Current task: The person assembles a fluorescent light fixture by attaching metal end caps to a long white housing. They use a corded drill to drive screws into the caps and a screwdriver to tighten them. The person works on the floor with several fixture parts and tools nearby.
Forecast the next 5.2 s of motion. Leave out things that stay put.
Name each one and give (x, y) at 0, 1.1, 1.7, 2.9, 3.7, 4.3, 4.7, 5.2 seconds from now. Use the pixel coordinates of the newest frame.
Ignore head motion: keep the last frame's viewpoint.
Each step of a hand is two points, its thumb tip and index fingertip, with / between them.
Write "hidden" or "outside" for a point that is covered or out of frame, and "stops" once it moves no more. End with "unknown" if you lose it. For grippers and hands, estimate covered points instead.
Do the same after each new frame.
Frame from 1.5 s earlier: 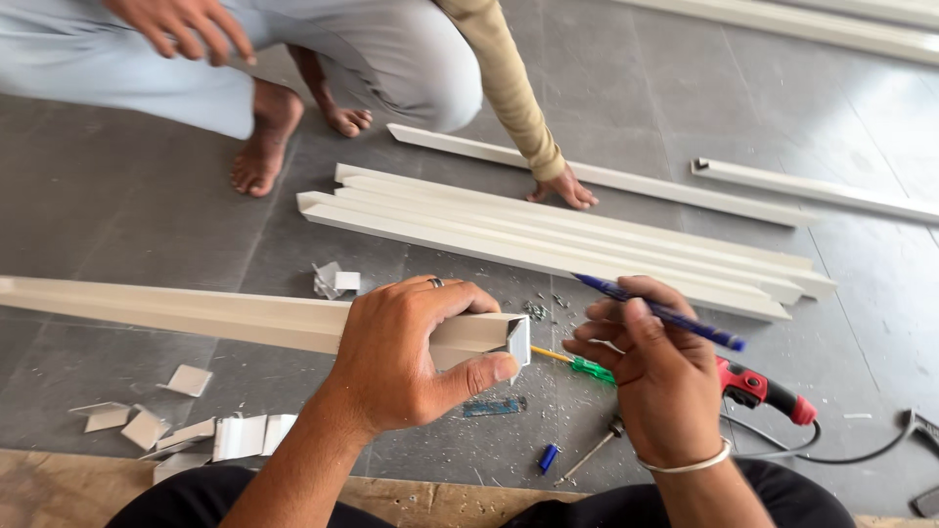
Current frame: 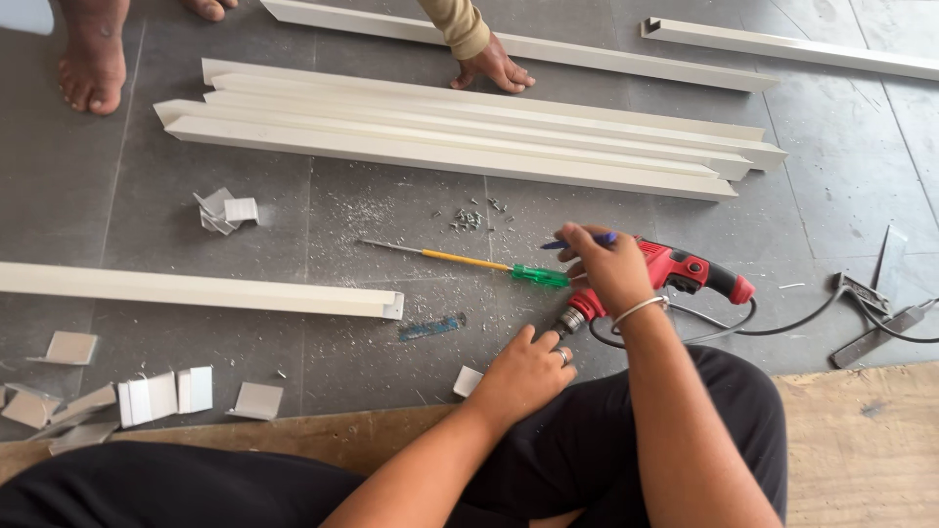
blue marker pen: (581, 242) (478, 281) (594, 229) stops
blue pen cap: hidden (446, 274) (627, 230) stops
small metal angle bracket: (468, 381) (468, 381) (470, 346) (431, 291) (410, 294) (424, 280) (430, 278) (418, 264)
left hand: (559, 370)/(561, 372) (443, 274)/(434, 262) (465, 347)/(466, 336) (429, 291)/(426, 280) (413, 311)/(411, 291) (423, 311)/(408, 299) (437, 292)/(419, 264) (424, 274)/(411, 247)
right hand: (572, 231)/(561, 237) (489, 275)/(480, 274) (527, 249)/(529, 244) (486, 247)/(480, 235) (499, 291)/(495, 284) (501, 404)/(493, 403) (501, 386)/(495, 376) (640, 231)/(667, 265)

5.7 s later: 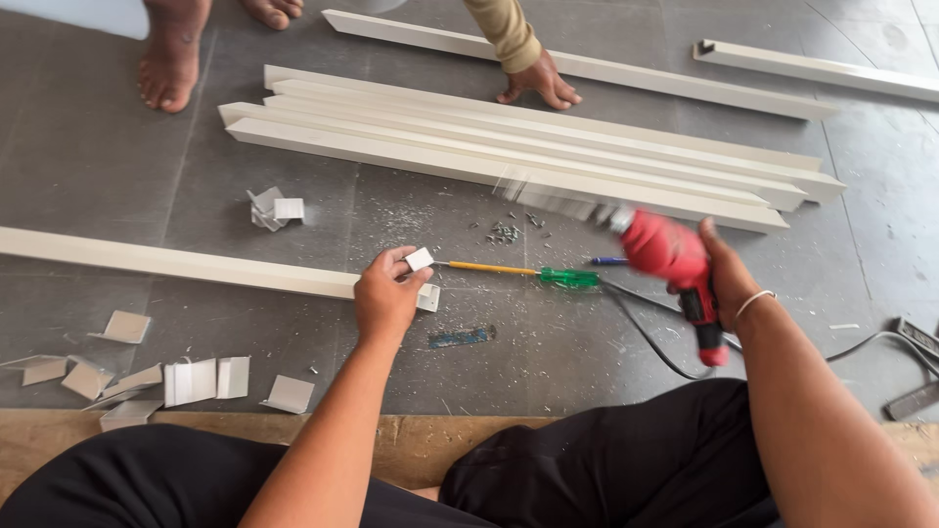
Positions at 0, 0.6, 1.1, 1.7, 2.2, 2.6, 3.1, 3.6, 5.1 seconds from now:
small metal angle bracket: (420, 260) (391, 245) (382, 237) (401, 233) (408, 242) stops
red corded drill: (675, 255) (655, 227) (541, 278) (586, 246) (600, 255) (590, 264) stops
left hand: (428, 274)/(412, 253) (402, 251)/(381, 234) (393, 244)/(374, 225) (398, 241)/(391, 221) (415, 251)/(406, 221) (408, 255)/(399, 228) stops
right hand: (701, 215)/(664, 258) (699, 242)/(647, 211) (556, 288)/(539, 267) (613, 253)/(585, 244) (625, 257)/(597, 256) (621, 271)/(597, 266) (616, 273)/(591, 259) stops

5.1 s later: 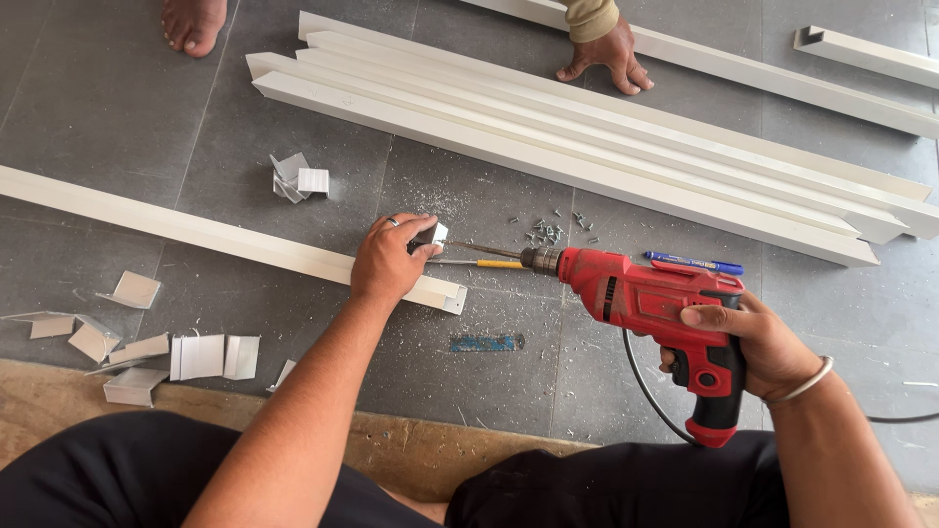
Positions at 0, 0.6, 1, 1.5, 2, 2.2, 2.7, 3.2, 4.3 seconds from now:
red corded drill: (648, 299) (650, 293) (649, 289) stops
right hand: (686, 314)/(653, 288) (665, 322)/(643, 274) (660, 320)/(639, 267) stops

